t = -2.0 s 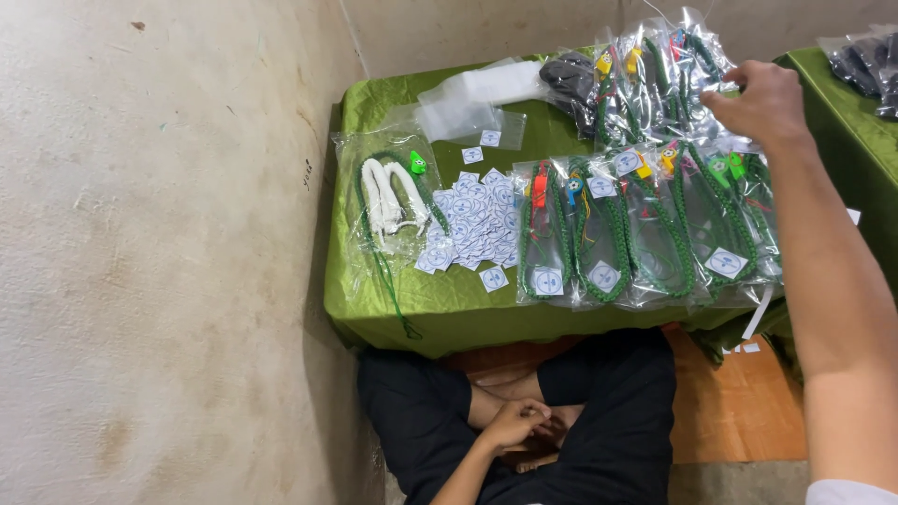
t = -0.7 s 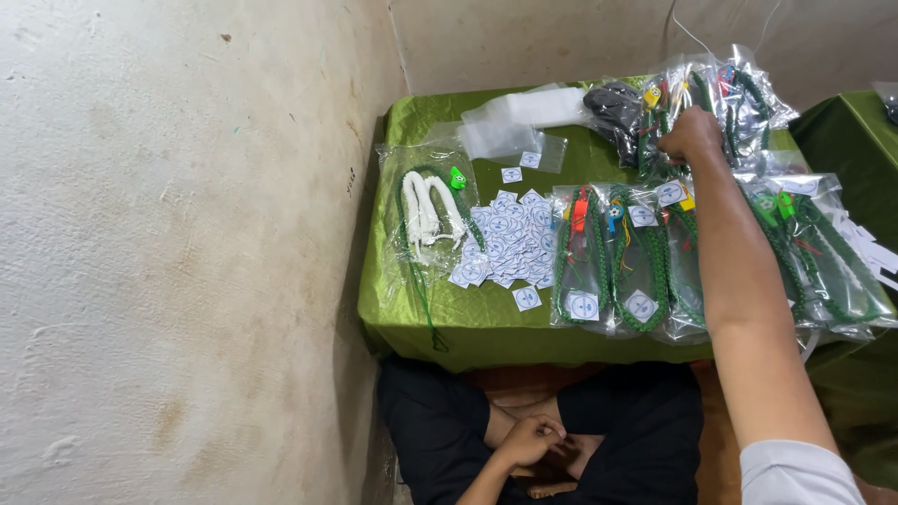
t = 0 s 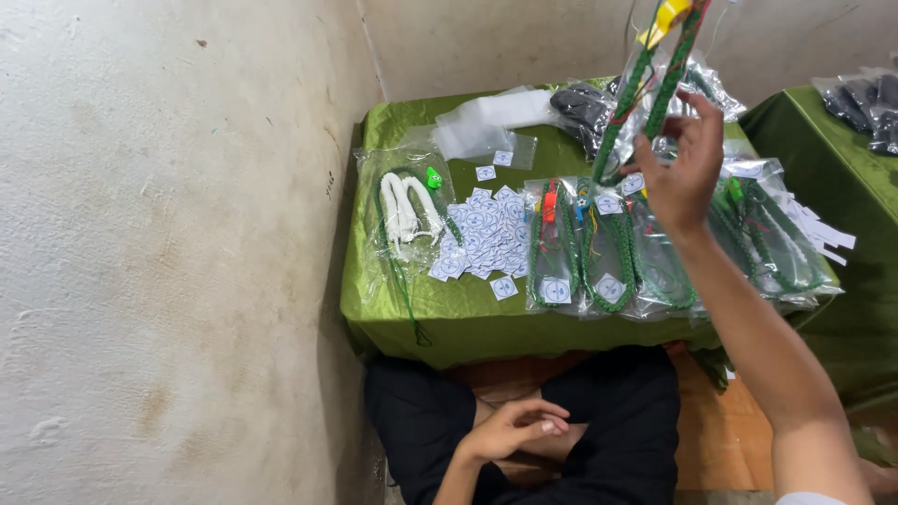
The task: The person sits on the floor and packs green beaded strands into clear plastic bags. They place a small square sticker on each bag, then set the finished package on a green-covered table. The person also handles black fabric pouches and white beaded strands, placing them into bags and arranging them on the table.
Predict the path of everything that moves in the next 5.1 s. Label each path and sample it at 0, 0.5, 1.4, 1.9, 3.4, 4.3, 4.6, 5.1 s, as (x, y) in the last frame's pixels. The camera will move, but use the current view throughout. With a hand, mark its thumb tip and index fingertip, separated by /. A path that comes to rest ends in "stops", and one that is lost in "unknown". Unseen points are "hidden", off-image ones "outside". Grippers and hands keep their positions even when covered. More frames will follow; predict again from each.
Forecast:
bagged green cord with yellow soccer-ball whistle: (652, 84) (512, 337) (508, 409) (516, 422) (522, 428) (516, 411) (513, 396) (526, 372)
small square logo sticker: hidden hidden hidden hidden (522, 367) (526, 398) (523, 386) (536, 385)
left hand: (552, 428)/(565, 416) (531, 369)/(533, 347) (516, 426)/(522, 400) (522, 431)/(524, 405) (532, 436)/(531, 414) (521, 421)/(524, 399) (519, 408)/(520, 379) (516, 381)/(509, 358)
right hand: (637, 138)/(681, 90) (538, 383)/(537, 326) (482, 239)/(492, 220) (485, 239)/(484, 220) (530, 362)/(528, 356) (528, 339)/(510, 326) (533, 371)/(534, 333) (556, 379)/(548, 376)

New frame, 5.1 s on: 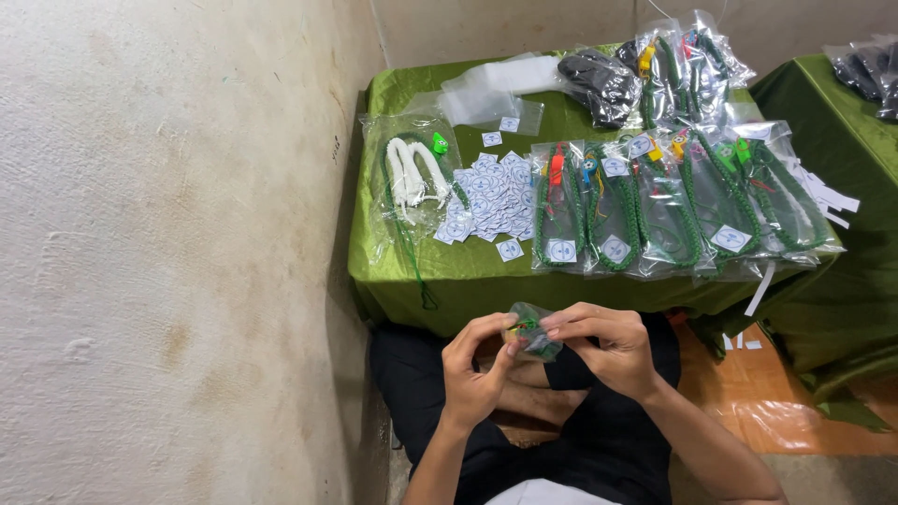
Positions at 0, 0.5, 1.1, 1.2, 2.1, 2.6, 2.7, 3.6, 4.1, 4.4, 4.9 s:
bagged green cord with yellow soccer-ball whistle: (530, 334) (546, 345) (542, 361) (540, 356) (539, 342) (536, 343) (538, 344) (556, 386) (699, 283) (737, 198) (719, 204)
small square logo sticker: (539, 351) (555, 349) (556, 362) (552, 360) (552, 349) (549, 344) (550, 346) (571, 356) (692, 231) (711, 135) (696, 143)
left hand: (521, 345)/(514, 322) (528, 353)/(499, 335) (524, 364)/(512, 365) (516, 361)/(525, 350) (509, 351)/(519, 327) (512, 339)/(512, 315) (512, 340)/(514, 318) (547, 329)/(541, 323) (546, 346)/(547, 334) (528, 391)/(532, 388) (532, 399)/(534, 396)
right hand: (559, 344)/(552, 340) (569, 341)/(563, 331) (577, 346)/(573, 344) (578, 348)/(574, 345) (574, 338)/(571, 324) (566, 334)/(563, 321) (568, 335)/(562, 324) (563, 372)/(569, 336) (702, 237)/(697, 206) (718, 134)/(742, 116) (693, 141)/(724, 128)

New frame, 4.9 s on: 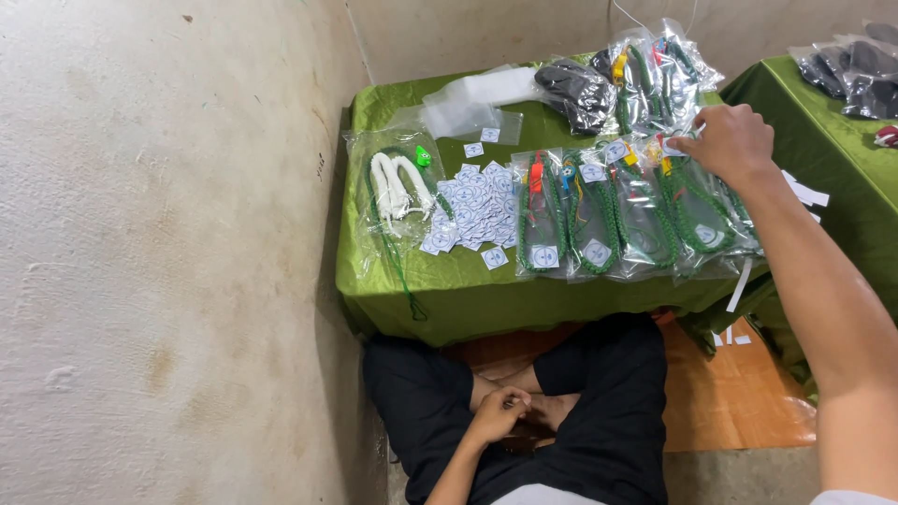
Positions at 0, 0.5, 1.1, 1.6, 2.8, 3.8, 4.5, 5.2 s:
bagged green cord with plain yellow whistle: (637, 90) (637, 90) (637, 90) (637, 90) (620, 61) (464, 372) (459, 374) (477, 377)
small square logo sticker: (494, 257) (494, 257) (494, 257) (494, 257) (494, 257) (494, 257) (482, 297) (516, 290)
left hand: (525, 404)/(528, 400) (525, 403)/(526, 402) (522, 402)/(521, 401) (520, 403)/(519, 403) (520, 396)/(521, 392) (483, 402)/(466, 358) (477, 403)/(461, 361) (493, 412)/(484, 370)
right hand: (671, 144)/(700, 131) (685, 147)/(697, 126) (628, 124)/(633, 111) (652, 113)/(665, 109) (618, 83)/(641, 58) (496, 313)/(497, 302) (496, 313)/(490, 302) (525, 297)/(520, 282)

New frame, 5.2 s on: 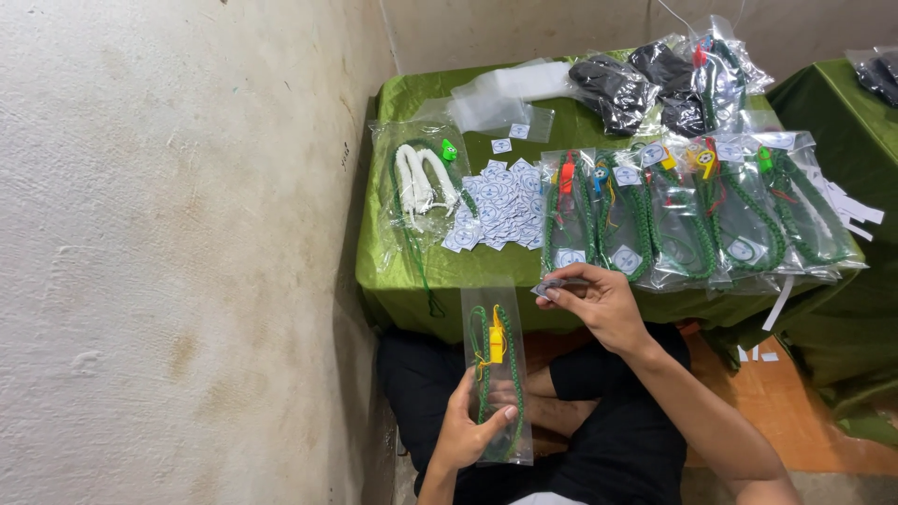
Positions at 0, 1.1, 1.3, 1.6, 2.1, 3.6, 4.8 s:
bagged green cord with plain yellow whistle: (497, 376) (522, 383) (525, 384) (525, 381) (507, 365) (520, 330) (511, 328)
small square logo sticker: (543, 289) (538, 325) (543, 337) (526, 350) (498, 350) hidden hidden
left hand: (515, 412)/(506, 370) (529, 428)/(524, 378) (529, 428)/(525, 378) (532, 425)/(525, 375) (528, 401)/(518, 362) (502, 320)/(487, 317) (486, 329)/(495, 302)
right hand: (552, 297)/(548, 281) (548, 318)/(539, 317) (554, 326)/(541, 322) (567, 318)/(545, 336) (545, 322)/(541, 270) (556, 314)/(551, 315) (554, 319)/(540, 301)

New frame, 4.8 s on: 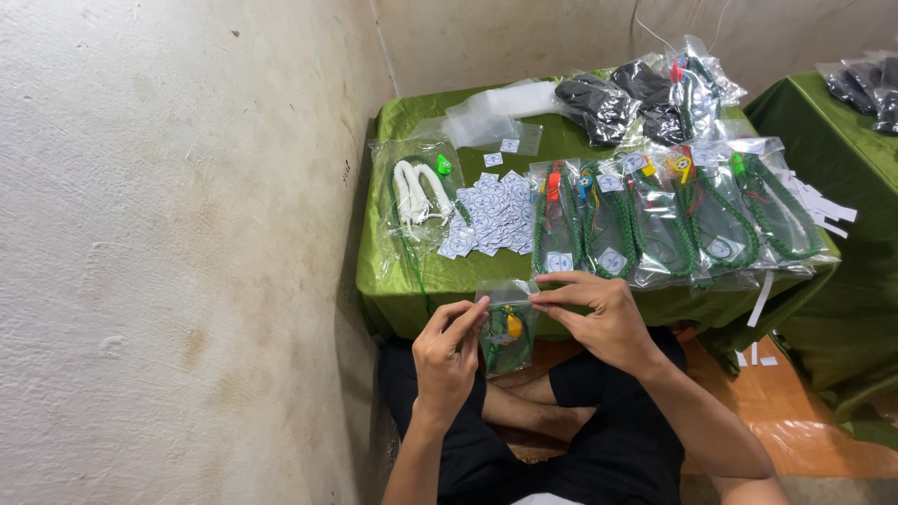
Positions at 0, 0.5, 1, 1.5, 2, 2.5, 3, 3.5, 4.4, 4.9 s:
bagged green cord with plain yellow whistle: (507, 327) (513, 333) (523, 376) (579, 334) (660, 214) (661, 218) (661, 217) (647, 209) stops
bagged green cord with red and blue whistle: (699, 95) (699, 95) (699, 95) (699, 95) (699, 95) (699, 95) (699, 95) (688, 92) (698, 74) (709, 65)
small square logo sticker: hidden hidden (513, 357) (576, 314) (642, 179) (637, 183) (639, 182) (630, 178) stops
left hand: (480, 323)/(487, 296) (488, 323)/(491, 315) (497, 311)/(497, 305) (520, 297)/(519, 273) (605, 348)/(611, 345) (601, 358)/(609, 359) (537, 372)/(549, 375) (527, 374)/(536, 379) (528, 374)/(535, 377) (535, 379)/(542, 377)
right hand: (545, 312)/(530, 295) (537, 315)/(543, 312) (528, 328)/(531, 291) (571, 282)/(582, 252) (643, 152)/(656, 134) (648, 152)/(662, 150) (634, 136)/(642, 129) (710, 111)/(715, 96) (712, 107)/(727, 106) (675, 123)/(685, 115)

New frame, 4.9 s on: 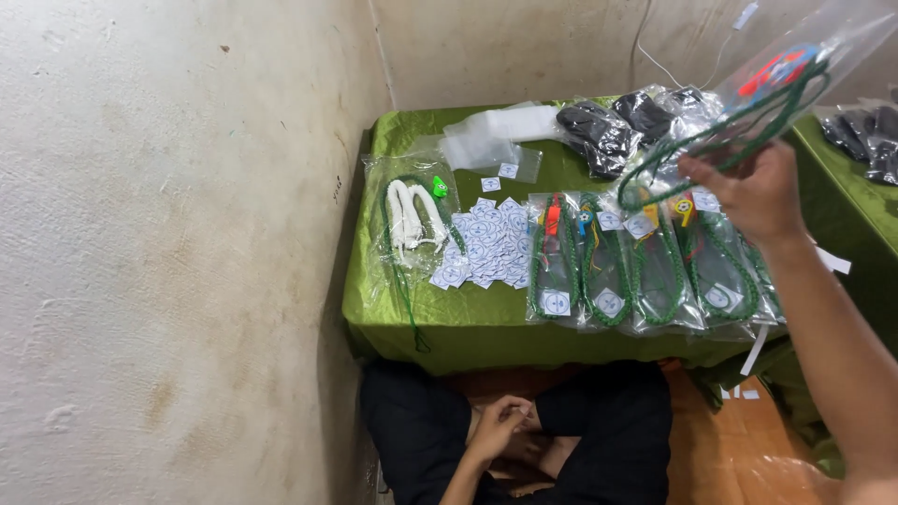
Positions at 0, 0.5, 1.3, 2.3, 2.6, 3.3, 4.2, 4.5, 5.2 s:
bagged green cord with red and blue whistle: (737, 119) (540, 376) (509, 433) (513, 438) (510, 438) (499, 426) (511, 440) (509, 438) (501, 421)
small square logo sticker: hidden hidden hidden hidden (490, 183) (497, 265) (513, 391) (512, 396) (499, 387)
left hand: (526, 410)/(533, 407) (515, 410)/(522, 366) (517, 440)/(511, 388) (514, 435)/(525, 407) (509, 435)/(521, 404) (502, 427)/(507, 389) (509, 431)/(521, 401) (506, 428)/(521, 404) (496, 409)/(508, 382)
right hand: (688, 164)/(698, 156) (541, 414)/(534, 391) (491, 232)/(497, 223) (487, 217)/(484, 206) (490, 197)/(481, 189) (498, 272)/(494, 266) (515, 388)/(504, 380) (509, 394)/(505, 381) (514, 383)/(527, 349)

